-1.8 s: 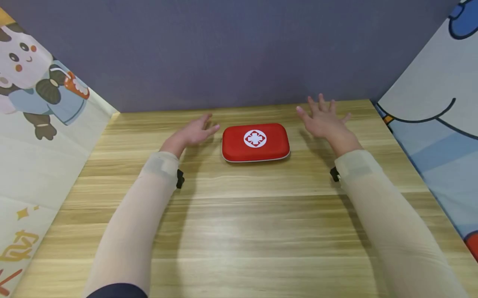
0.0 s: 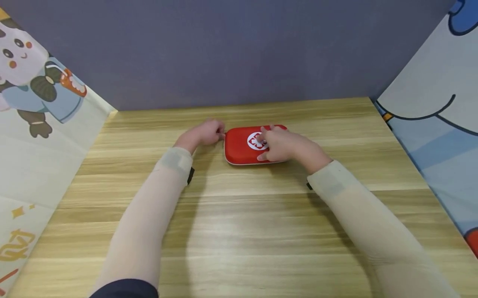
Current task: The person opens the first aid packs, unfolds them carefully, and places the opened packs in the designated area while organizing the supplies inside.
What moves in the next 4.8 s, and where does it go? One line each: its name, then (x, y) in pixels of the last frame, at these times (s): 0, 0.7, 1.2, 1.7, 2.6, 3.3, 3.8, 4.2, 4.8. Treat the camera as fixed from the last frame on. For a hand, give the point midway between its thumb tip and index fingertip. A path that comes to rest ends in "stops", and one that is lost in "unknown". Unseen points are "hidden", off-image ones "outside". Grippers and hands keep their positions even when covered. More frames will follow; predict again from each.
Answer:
left hand: (222, 136) (218, 163) (220, 167) (228, 168) (235, 150) (236, 155) (236, 160) (235, 168) (237, 176)
right hand: (260, 150) (260, 153) (256, 155) (252, 161) (256, 172) (257, 174) (255, 171) (255, 166) (253, 163)

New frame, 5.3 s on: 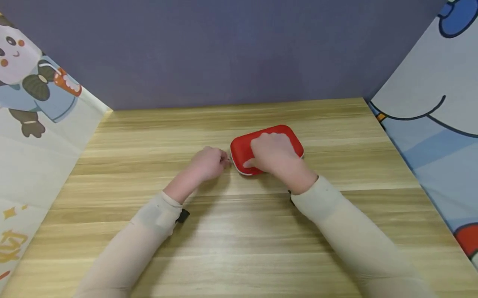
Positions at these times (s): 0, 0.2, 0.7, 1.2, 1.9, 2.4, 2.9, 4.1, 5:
red zippered first aid case: (267, 150) (260, 151) (260, 151) (260, 150) (259, 150) (252, 146) (253, 144) (260, 141) (274, 141)
left hand: (229, 164) (223, 157) (223, 164) (225, 172) (233, 175) (239, 149) stops
right hand: (253, 164) (256, 159) (255, 163) (255, 163) (257, 159) (260, 150) (242, 164) (268, 134) (316, 134)

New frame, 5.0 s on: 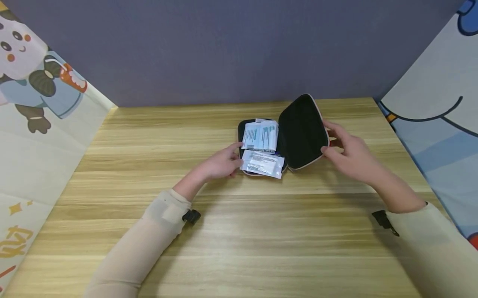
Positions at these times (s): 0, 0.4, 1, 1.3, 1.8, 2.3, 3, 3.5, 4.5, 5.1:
red zippered first aid case: (281, 141) (284, 144) (280, 148) (281, 149) (274, 147) stops
small teal and white sachet: (262, 164) (262, 164) (262, 164) (262, 164) (262, 164) (262, 164) (254, 162) (254, 161) (287, 136) (314, 129)
left hand: (245, 151) (245, 154) (239, 159) (239, 158) (233, 157) (233, 156) (234, 157) (234, 156) (237, 155) (238, 155)
right hand: (325, 134) (333, 147) (328, 161) (328, 161) (320, 159) (308, 154) (250, 172) (254, 173) (292, 130) (322, 124)

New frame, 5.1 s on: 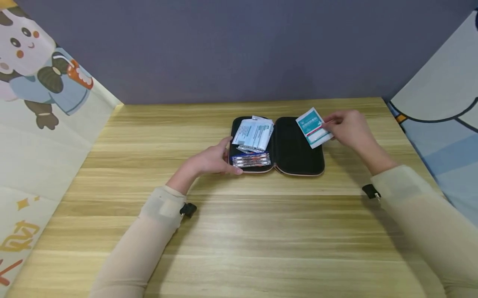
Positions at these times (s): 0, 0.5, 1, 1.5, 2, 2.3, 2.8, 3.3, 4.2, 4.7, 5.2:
small teal and white sachet: (314, 127) (316, 134) (309, 136) (299, 134) (303, 136) (301, 135) (301, 132) (301, 132) (299, 133) (301, 132) (303, 130)
right hand: (326, 123) (328, 130) (322, 125) (304, 116) (314, 137) (309, 135) (310, 135) (311, 135) (313, 136) (302, 128) (271, 137)

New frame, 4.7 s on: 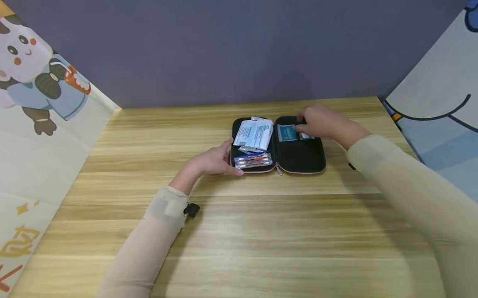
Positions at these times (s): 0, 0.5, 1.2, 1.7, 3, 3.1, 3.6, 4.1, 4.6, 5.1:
large pale blue dressing packet: (253, 134) (254, 135) (282, 108) (325, 133) (303, 152) stops
right hand: (299, 128) (268, 138) (299, 104) (338, 119) (316, 138) (313, 141) (313, 141) (316, 145) (311, 152) (311, 145)

